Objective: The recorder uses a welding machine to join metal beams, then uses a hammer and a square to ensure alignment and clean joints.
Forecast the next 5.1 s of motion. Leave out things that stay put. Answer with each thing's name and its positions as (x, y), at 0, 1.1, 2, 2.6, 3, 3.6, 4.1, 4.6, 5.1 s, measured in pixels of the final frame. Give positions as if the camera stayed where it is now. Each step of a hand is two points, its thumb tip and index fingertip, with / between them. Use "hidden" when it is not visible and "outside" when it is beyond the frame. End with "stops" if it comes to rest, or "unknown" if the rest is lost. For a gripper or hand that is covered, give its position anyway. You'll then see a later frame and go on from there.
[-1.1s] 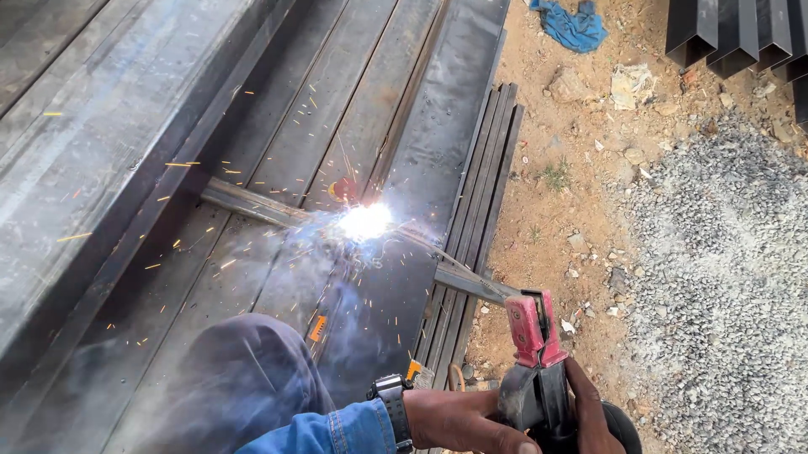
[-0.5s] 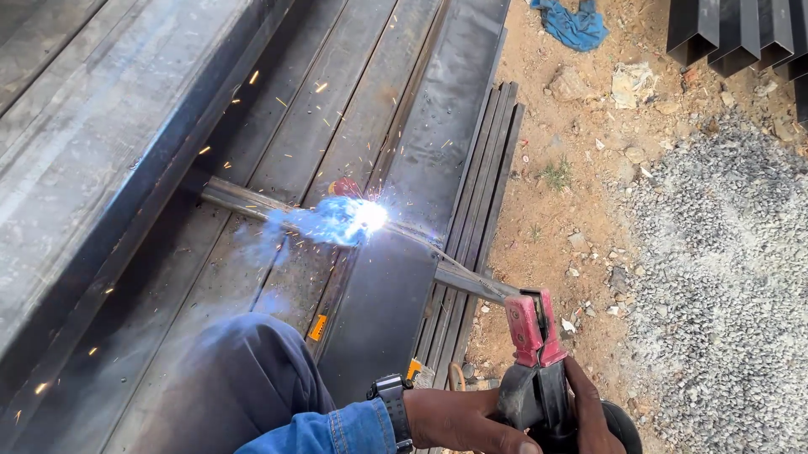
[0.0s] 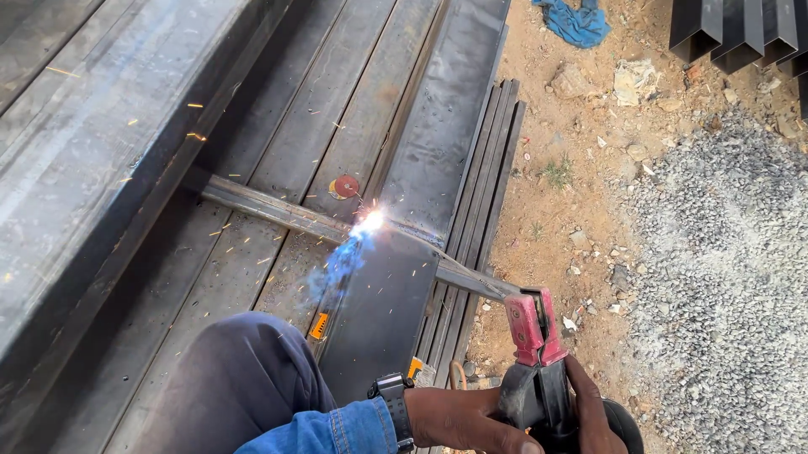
left hand: (527, 439)/(549, 424) (528, 438)/(554, 419) (530, 438)/(549, 418) (531, 441)/(554, 426) (532, 439)/(549, 425) (531, 440)/(541, 439) (530, 437)/(540, 437) (529, 428)/(555, 408) (529, 427)/(557, 411)
right hand: (571, 399)/(570, 356) (546, 407)/(568, 349) (539, 414)/(573, 349) (545, 411)/(569, 352) (529, 421)/(571, 348) (544, 411)/(571, 348) (531, 412)/(568, 346) (516, 431)/(567, 344) (507, 429)/(568, 341)

